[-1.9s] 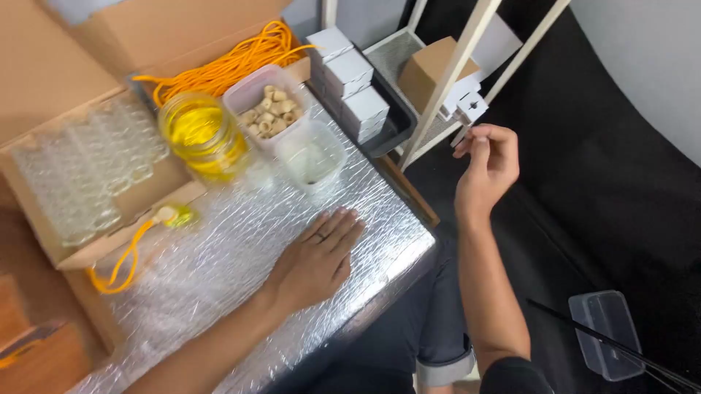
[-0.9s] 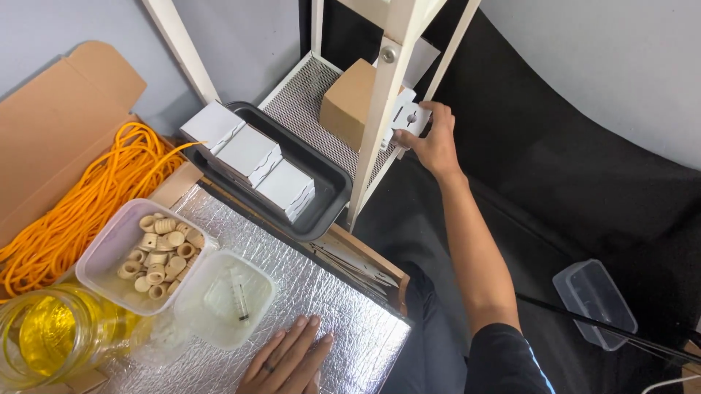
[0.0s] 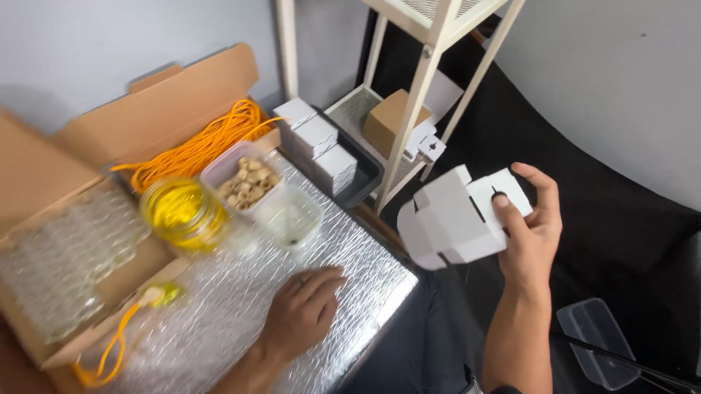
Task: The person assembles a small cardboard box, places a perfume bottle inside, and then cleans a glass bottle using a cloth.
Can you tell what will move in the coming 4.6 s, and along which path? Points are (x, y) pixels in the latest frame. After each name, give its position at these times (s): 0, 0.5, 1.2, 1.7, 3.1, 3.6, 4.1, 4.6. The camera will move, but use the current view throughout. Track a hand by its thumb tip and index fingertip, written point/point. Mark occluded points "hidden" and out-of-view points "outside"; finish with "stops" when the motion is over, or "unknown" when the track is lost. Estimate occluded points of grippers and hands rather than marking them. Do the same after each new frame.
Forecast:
small white and brown folding cardboard box: (460, 217) (290, 376) (227, 393) (216, 388) outside outside outside outside
left hand: (334, 293)/(347, 278) (261, 355)/(258, 319) outside outside/(169, 392) outside outside/(189, 382) outside/(192, 379) outside/(185, 373)
right hand: (499, 195)/(516, 170) (256, 342)/(250, 322) (260, 376)/(265, 353) (252, 370)/(258, 367) outside/(216, 367) (252, 393)/(225, 347) outside/(219, 348) outside/(217, 353)

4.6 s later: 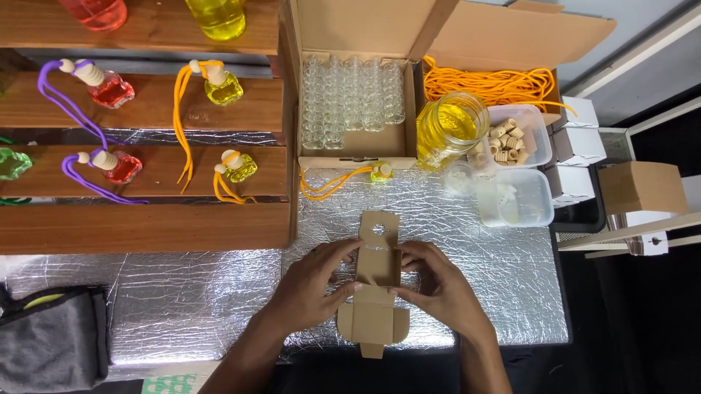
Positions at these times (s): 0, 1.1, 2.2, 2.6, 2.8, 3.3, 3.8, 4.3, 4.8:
small white and brown folding cardboard box: (376, 280) (379, 280) (380, 280) (386, 260) (383, 249) (386, 241) (381, 241) (392, 239) (391, 242)
left hand: (360, 285)/(361, 242) (360, 285)/(363, 245) (363, 278)/(353, 253) (364, 259)/(364, 223) (363, 246)/(361, 209) (369, 233)/(369, 201) (366, 234)/(374, 206) (368, 244)/(365, 222) (368, 258)/(362, 239)
right hand: (392, 294)/(396, 248) (391, 290)/(397, 244) (394, 282)/(410, 231) (406, 261)/(402, 205) (402, 254)/(401, 206) (404, 249)/(403, 200) (400, 241)/(391, 208) (386, 268)/(382, 214) (389, 271)/(378, 225)

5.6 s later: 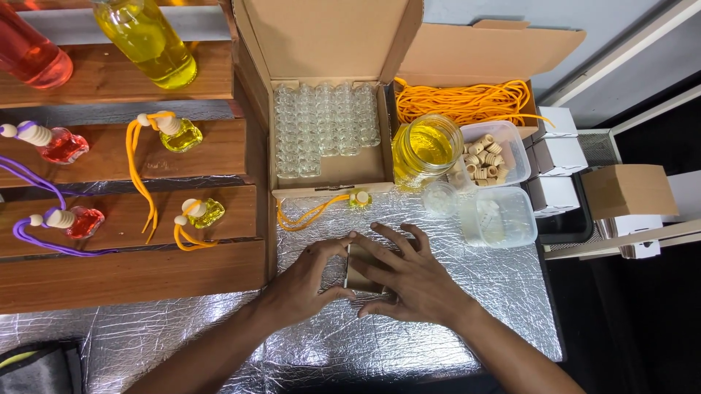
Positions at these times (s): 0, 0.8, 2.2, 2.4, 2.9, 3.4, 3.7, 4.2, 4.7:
small white and brown folding cardboard box: (367, 269) (371, 260) (349, 288) (349, 287) (348, 301) (353, 276) (358, 267) stops
left hand: (353, 301)/(347, 253) (352, 295)/(355, 246) (333, 339)/(335, 287) (333, 336)/(329, 285) (333, 334)/(302, 268) (339, 305)/(335, 261) (341, 291)/(339, 241) (343, 295)/(340, 247) (343, 295)/(337, 253)
right hand: (359, 316)/(349, 265) (385, 292)/(382, 229) (370, 338)/(367, 291) (367, 339)/(365, 289) (366, 329)/(391, 275) (372, 301)/(388, 269) (375, 294)/(377, 265) (405, 284)/(402, 272) (362, 216)/(353, 194)

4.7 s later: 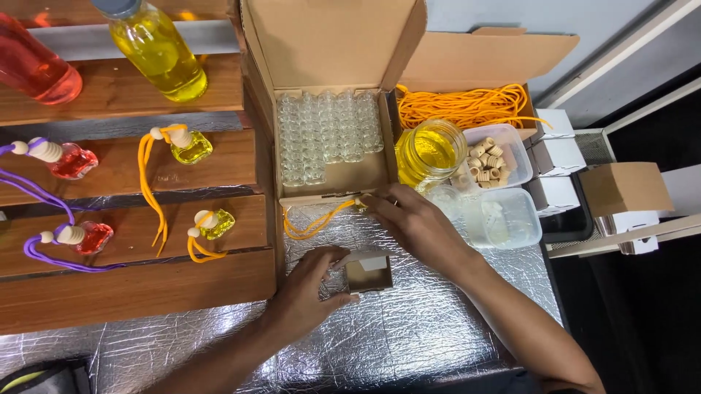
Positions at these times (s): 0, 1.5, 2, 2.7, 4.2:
small yellow perfume bottle with orange cord: (367, 205) (368, 264) (371, 262) (363, 266) (369, 264)
left hand: (354, 301)/(346, 259) (359, 287)/(347, 256) (360, 289)/(343, 263) (356, 289)/(347, 244) (341, 289)/(344, 248)
right hand: (371, 221)/(362, 199) (379, 270)/(387, 269) (381, 277)/(386, 277) (373, 275)/(381, 271) (382, 276)/(386, 279)

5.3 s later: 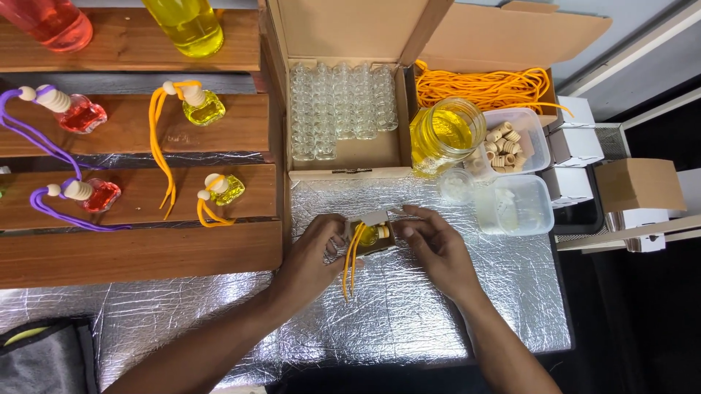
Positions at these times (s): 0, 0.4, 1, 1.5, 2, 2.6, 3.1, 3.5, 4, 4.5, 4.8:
left hand: (355, 261)/(350, 239) (351, 258)/(338, 230) (349, 257)/(345, 239) (352, 257)/(346, 239) (344, 259)/(345, 240) (345, 257)/(340, 232) (345, 255)/(340, 259) (342, 259)/(368, 224) (345, 262)/(363, 227) (354, 257)/(352, 246) (354, 260)/(352, 248)
right hand: (405, 234)/(402, 208) (396, 252)/(387, 245) (394, 254)/(386, 253) (402, 236)/(392, 228) (387, 259)/(392, 241) (390, 256)/(405, 230) (387, 256)/(387, 255) (370, 265)/(358, 250) (361, 273)/(354, 272) (378, 252)/(370, 248) (380, 257)/(378, 258)

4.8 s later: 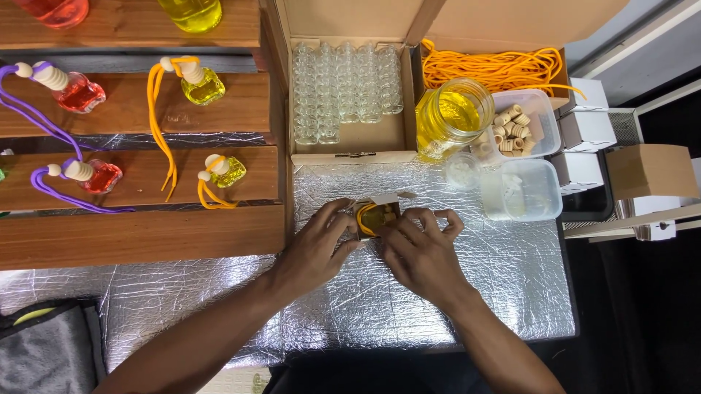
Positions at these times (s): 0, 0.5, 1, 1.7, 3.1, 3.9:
left hand: (358, 244)/(355, 232) (359, 243)/(367, 229) (361, 244)/(369, 231) (360, 243)/(372, 230) (349, 249)/(388, 232) (360, 247)/(352, 241)
right hand: (384, 240)/(382, 242) (385, 239)/(376, 238) (393, 239)/(381, 235) (415, 229)/(404, 234) (393, 224)/(398, 220) (399, 233)/(407, 245)

